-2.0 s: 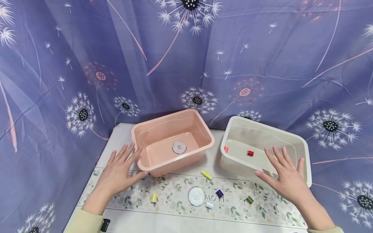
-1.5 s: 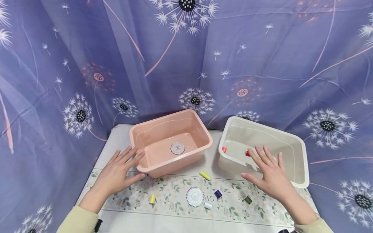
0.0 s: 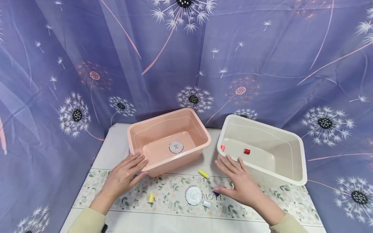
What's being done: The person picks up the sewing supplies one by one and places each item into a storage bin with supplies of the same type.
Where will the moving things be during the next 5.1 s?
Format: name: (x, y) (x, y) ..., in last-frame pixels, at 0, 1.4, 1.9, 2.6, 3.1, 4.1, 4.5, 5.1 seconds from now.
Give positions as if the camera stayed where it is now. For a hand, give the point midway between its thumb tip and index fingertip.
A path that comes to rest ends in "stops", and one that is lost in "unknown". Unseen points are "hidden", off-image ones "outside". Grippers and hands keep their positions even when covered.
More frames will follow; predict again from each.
right hand: (216, 175) (195, 191) (193, 193) stops

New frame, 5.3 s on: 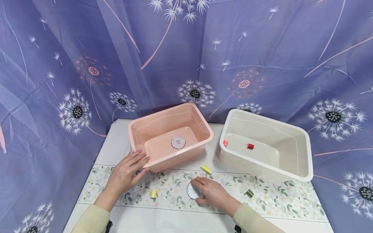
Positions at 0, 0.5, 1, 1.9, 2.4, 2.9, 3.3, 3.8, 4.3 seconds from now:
white round pin wheel: (195, 190) (195, 190) (195, 190) (195, 189) (195, 188) (195, 186) (196, 185) (197, 183) (198, 179)
right hand: (195, 190) (194, 189) (194, 188) (194, 189) (194, 188) (195, 186) (196, 185) (198, 183) (198, 179)

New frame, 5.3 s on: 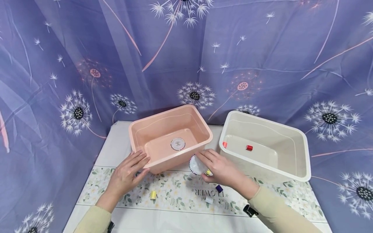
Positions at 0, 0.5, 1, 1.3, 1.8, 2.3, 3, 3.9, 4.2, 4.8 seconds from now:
white round pin wheel: (199, 164) (195, 150) (188, 139) (184, 133) (177, 129) (170, 128) (169, 130) (172, 142) stops
right hand: (200, 164) (197, 151) (190, 139) (186, 133) (177, 128) (171, 128) (171, 131) (172, 131) (174, 132) (178, 130)

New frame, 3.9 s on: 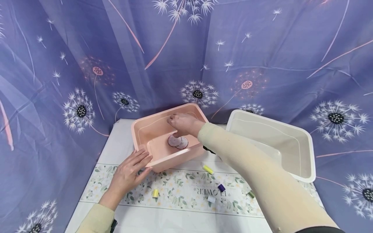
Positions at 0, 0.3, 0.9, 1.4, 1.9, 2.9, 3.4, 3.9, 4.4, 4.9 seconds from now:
left hand: (153, 162) (153, 162) (154, 162) (153, 162) (154, 162) (154, 161) (154, 162) (147, 164) (142, 166) (140, 173)
right hand: (174, 130) (176, 131) (181, 128) (195, 135) (212, 145) (229, 158) (234, 164) (245, 162) (254, 161) (259, 164)

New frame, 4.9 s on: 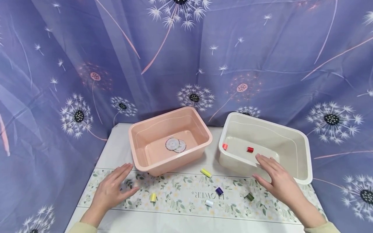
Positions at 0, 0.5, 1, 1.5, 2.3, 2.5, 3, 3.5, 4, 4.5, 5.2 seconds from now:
short yellow thread spool: (153, 197) (153, 197) (153, 197) (153, 197) (153, 197) (153, 197) (153, 197) (154, 198) (155, 198) (155, 198) (163, 197)
left hand: (137, 177) (146, 188) (152, 194) (158, 196) (160, 198) (160, 198) (161, 199) (162, 200) (163, 199) (163, 198) (169, 196)
right hand: (255, 167) (257, 170) (258, 169) (268, 173) (283, 176) (283, 176) (283, 176) (282, 176) stops

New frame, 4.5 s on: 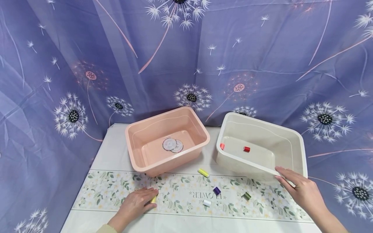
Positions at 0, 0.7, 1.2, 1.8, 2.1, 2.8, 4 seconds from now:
short yellow thread spool: (153, 199) (161, 197) (172, 195) (184, 191) (188, 189) (197, 179) (221, 158)
left hand: (160, 199) (167, 197) (177, 194) (189, 190) (194, 187) (204, 178) (227, 157)

